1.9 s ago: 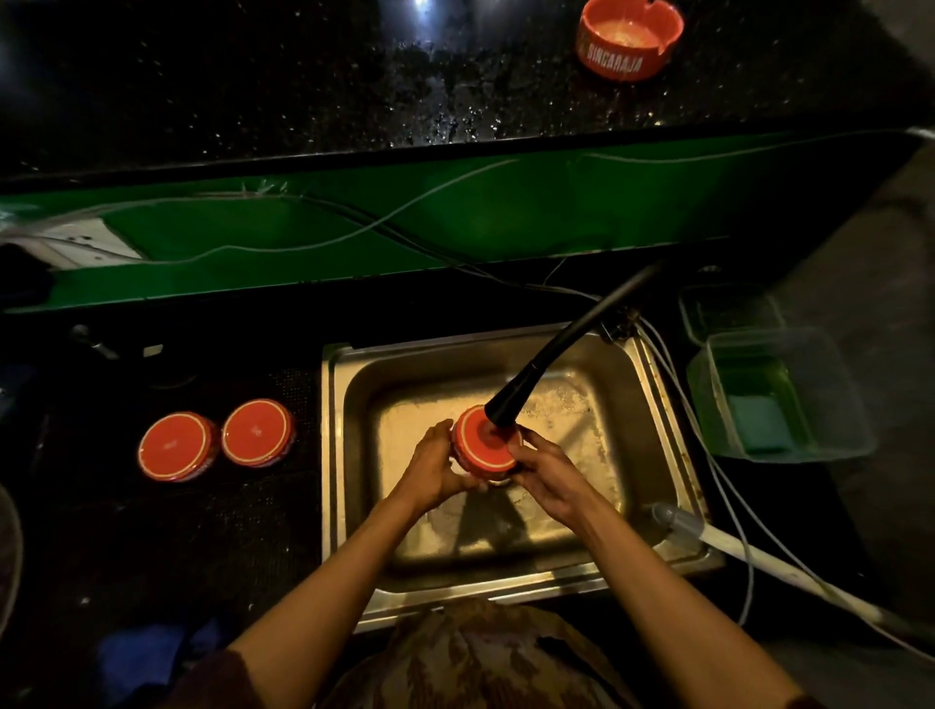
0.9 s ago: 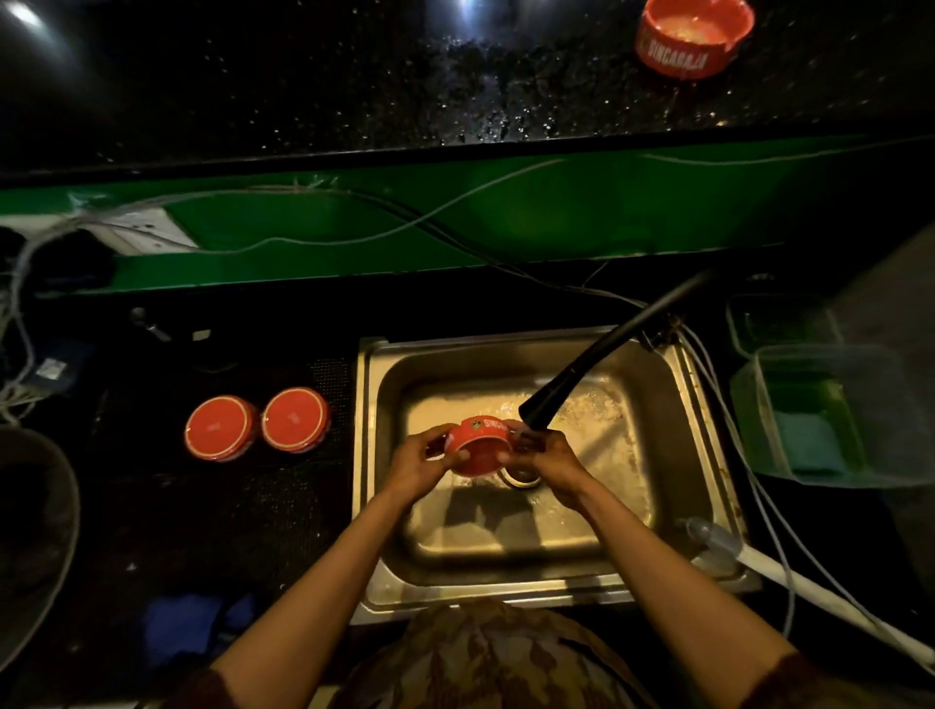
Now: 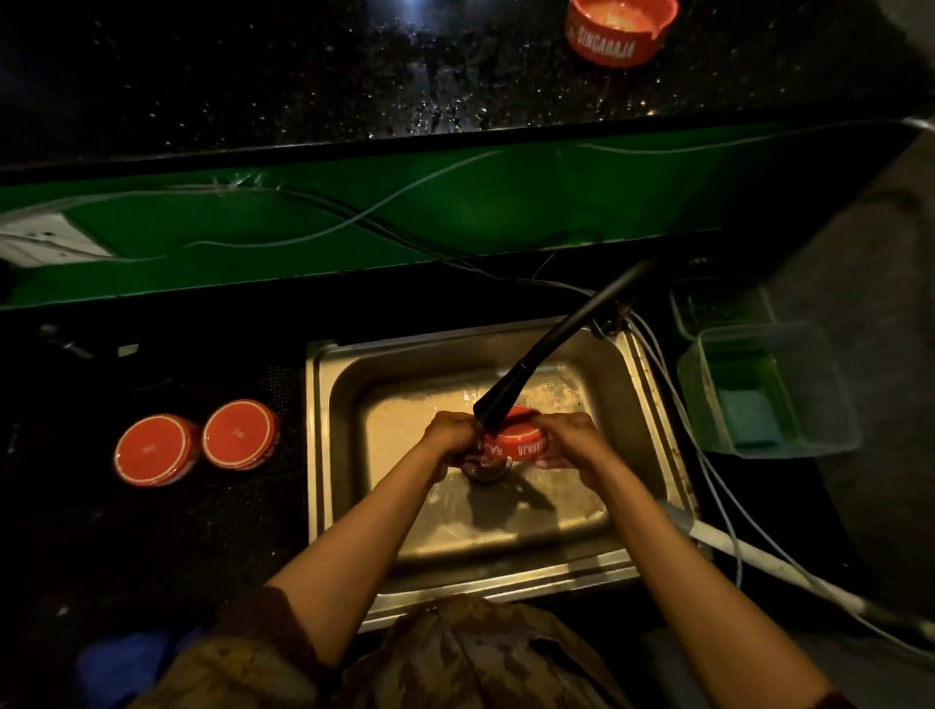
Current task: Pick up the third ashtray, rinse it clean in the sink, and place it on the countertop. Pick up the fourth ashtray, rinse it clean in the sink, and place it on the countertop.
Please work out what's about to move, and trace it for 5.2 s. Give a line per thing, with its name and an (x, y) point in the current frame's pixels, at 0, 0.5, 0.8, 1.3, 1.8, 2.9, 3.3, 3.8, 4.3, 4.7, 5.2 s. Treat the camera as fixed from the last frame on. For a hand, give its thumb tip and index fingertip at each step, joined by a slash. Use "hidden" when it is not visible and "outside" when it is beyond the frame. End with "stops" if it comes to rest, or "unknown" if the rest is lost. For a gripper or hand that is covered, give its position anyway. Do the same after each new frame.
red ashtray: (513, 436) (451, 433) (474, 430) (477, 484) (418, 479) (232, 552) (55, 502) (64, 457) stops
left hand: (485, 432)/(488, 434) (435, 420)/(423, 424) (473, 469)/(451, 409) (480, 534)/(467, 442) (446, 528)/(392, 444) (246, 602)/(193, 530) (71, 540)/outside (87, 493)/outside (225, 424)/(236, 392) (479, 205)/(493, 182) (660, 43)/outside
right hand: (533, 422)/(533, 427) (471, 426)/(463, 429) (490, 437)/(482, 427) (485, 464)/(473, 453) (490, 485)/(480, 487) (367, 527)/(380, 536) (305, 493)/(315, 494) (327, 473)/(333, 468) (385, 393)/(390, 382) (636, 187)/(644, 167) (668, 123)/(675, 98)

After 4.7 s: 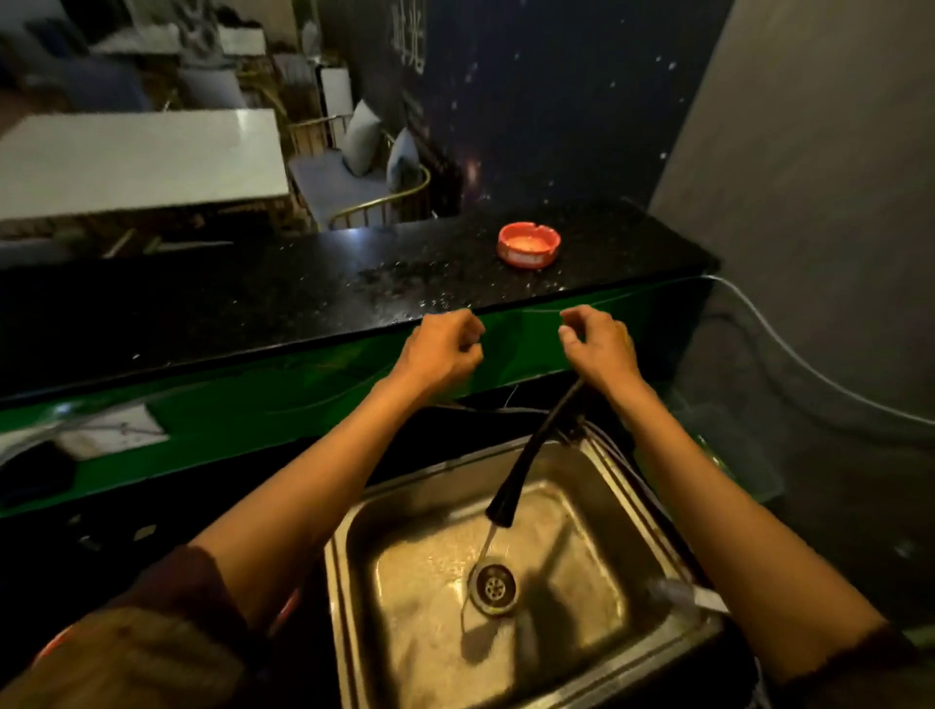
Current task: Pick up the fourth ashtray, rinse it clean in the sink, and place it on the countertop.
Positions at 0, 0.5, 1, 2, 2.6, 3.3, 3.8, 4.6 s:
red ashtray: (529, 244) (527, 245) (523, 264) (458, 580) (488, 546) (502, 547) (483, 566) (503, 571)
left hand: (476, 352)/(480, 338) (553, 259)/(490, 231) (558, 277)/(497, 240) (469, 578)/(442, 562) (471, 541)/(467, 519) (480, 542)/(483, 526) (457, 563)/(469, 567) (482, 564)/(487, 578)
right hand: (563, 330)/(564, 319) (570, 295)/(569, 282) (575, 289)/(569, 285) (485, 574)/(478, 581) (499, 538)/(495, 529) (522, 540)/(518, 512) (503, 539)/(498, 547) (522, 551)/(515, 557)

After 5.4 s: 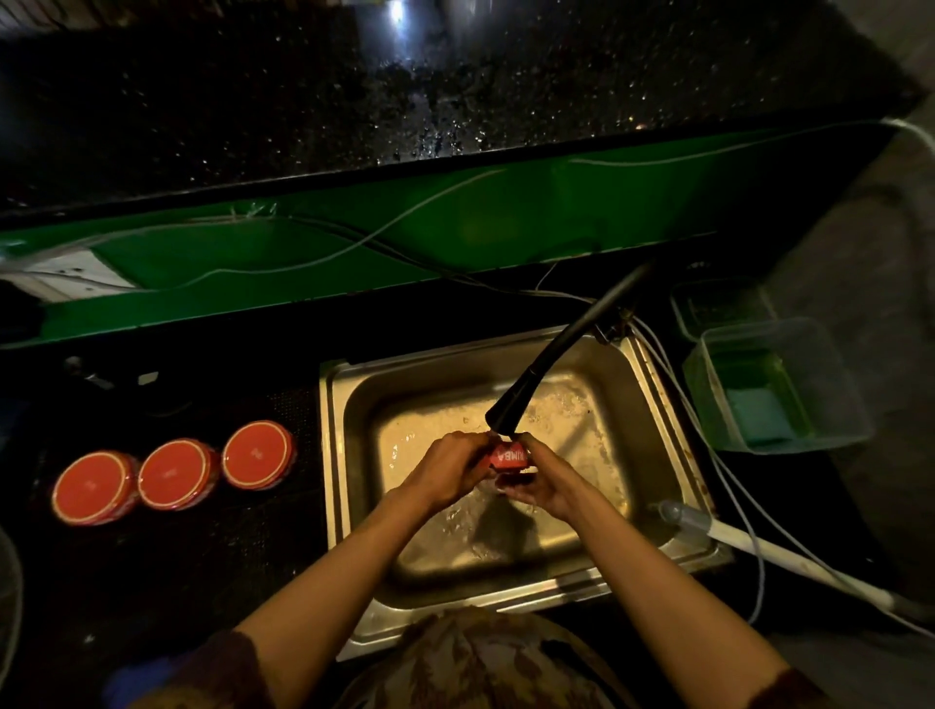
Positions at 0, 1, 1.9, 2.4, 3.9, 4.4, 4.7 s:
red ashtray: (507, 456) (502, 459) (513, 457) (498, 453) (478, 481) (423, 482) (423, 476)
left hand: (495, 465)/(502, 443) (493, 483)/(476, 464) (499, 441)/(494, 451) (480, 438)/(481, 444) (501, 519)/(467, 461) (455, 515)/(405, 460) (459, 505)/(402, 461)
right hand: (510, 441)/(501, 454) (521, 470)/(508, 432) (527, 452)/(535, 425) (508, 432)/(516, 431) (482, 454)/(479, 460) (547, 440)/(553, 428) (577, 371)/(577, 351)

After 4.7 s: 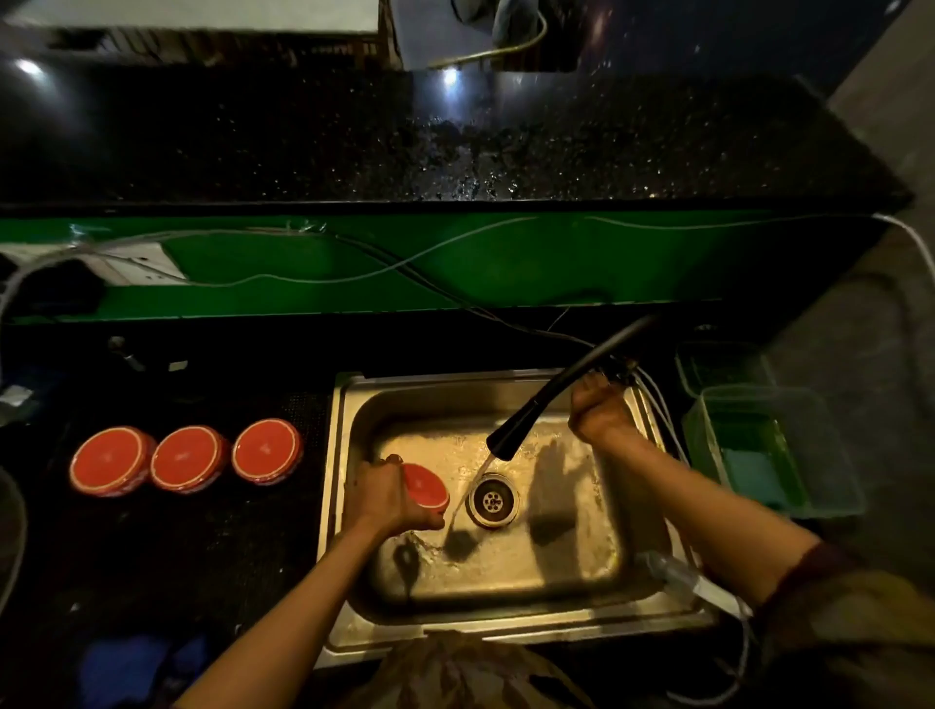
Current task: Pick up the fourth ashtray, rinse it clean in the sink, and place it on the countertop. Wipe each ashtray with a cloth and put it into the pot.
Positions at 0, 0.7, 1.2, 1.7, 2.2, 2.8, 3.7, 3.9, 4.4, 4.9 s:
red ashtray: (419, 490) (437, 497) (398, 533) (360, 575) (157, 566) (143, 568) (151, 563) (143, 567) (153, 560) (163, 558)
blue cloth: (136, 668) (136, 668) (136, 668) (136, 668) (136, 668) (95, 679) (156, 562) (150, 548) (172, 553) (158, 570)
left hand: (450, 521)/(401, 473) (471, 522)/(414, 474) (437, 560)/(377, 514) (390, 616)/(348, 551) (178, 613)/(141, 537) (75, 703)/(105, 647) (124, 608)/(135, 526) (113, 610)/(141, 524) (129, 610)/(144, 524) (135, 604)/(148, 525)
right hand: (579, 410)/(580, 392) (590, 417)/(596, 419) (552, 496)/(563, 473) (471, 553)/(475, 538) (253, 594)/(258, 585) (101, 691)/(128, 650) (187, 611)/(142, 571) (165, 597)/(142, 551) (187, 604)/(163, 563) (175, 634)/(145, 594)

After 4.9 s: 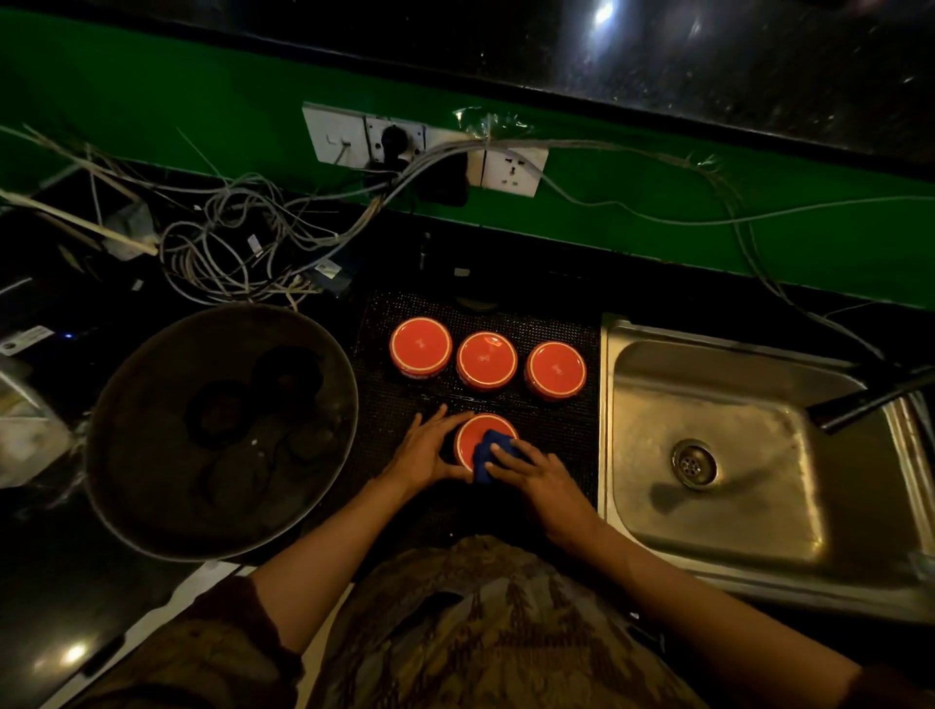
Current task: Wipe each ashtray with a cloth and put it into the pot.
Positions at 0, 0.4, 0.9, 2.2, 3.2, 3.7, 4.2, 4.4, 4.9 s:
red ashtray: (485, 444) (482, 444) (483, 446) (458, 465) (478, 455) (480, 445) stops
blue cloth: (494, 455) (482, 432) (487, 427) (552, 449) (470, 452) (479, 448) (476, 456) (477, 447) (471, 449)
left hand: (473, 478)/(470, 413) (475, 481)/(467, 411) (477, 483)/(467, 412) (471, 510)/(448, 421) (465, 486)/(477, 411) (480, 478)/(462, 420) (466, 485)/(485, 411) (478, 478)/(467, 407) (462, 474)/(490, 405)
right hand: (516, 512)/(488, 472) (492, 488)/(470, 444) (497, 476)/(476, 431) (570, 495)/(553, 448) (473, 488)/(468, 444) (490, 476)/(480, 450) (492, 480)/(468, 463) (492, 477)/(485, 450) (478, 470)/(462, 454)

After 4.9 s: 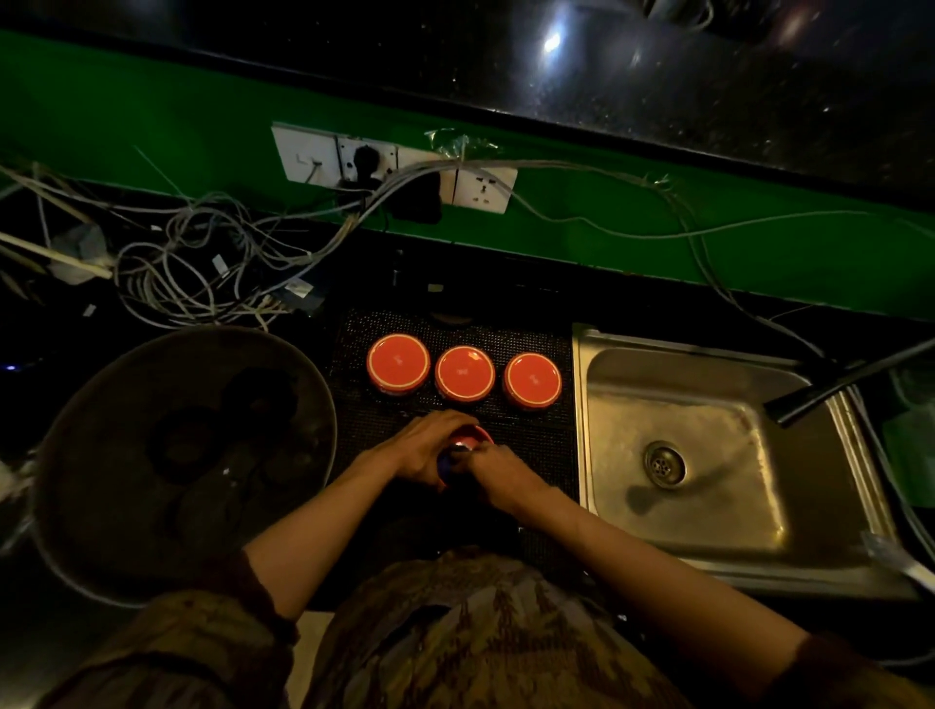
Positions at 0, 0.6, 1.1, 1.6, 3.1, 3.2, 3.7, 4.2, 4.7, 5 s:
red ashtray: (397, 363) (397, 363) (397, 363) (397, 363) (404, 400) (420, 427) (465, 467) stops
red ashtray: (465, 455) (469, 454) (468, 458) (305, 429) (249, 406) stops
blue cloth: (456, 463) (462, 457) (503, 460) (478, 461) (481, 451) (485, 452) (484, 472) (453, 473) (462, 456) (477, 472)
left hand: (448, 490)/(471, 418) (451, 493)/(464, 414) (472, 504)/(461, 420) (336, 464)/(268, 407) (422, 434)/(388, 368) (433, 466)/(405, 394) (473, 510)/(447, 432) (451, 501)/(446, 436) stops
right hand: (464, 485)/(446, 469) (464, 490)/(446, 468) (522, 498)/(511, 458) (481, 501)/(482, 455) (499, 484)/(488, 445) (500, 483)/(492, 447) (509, 513)/(483, 475) (488, 514)/(447, 473) (474, 499)/(457, 448) (499, 519)/(474, 470)

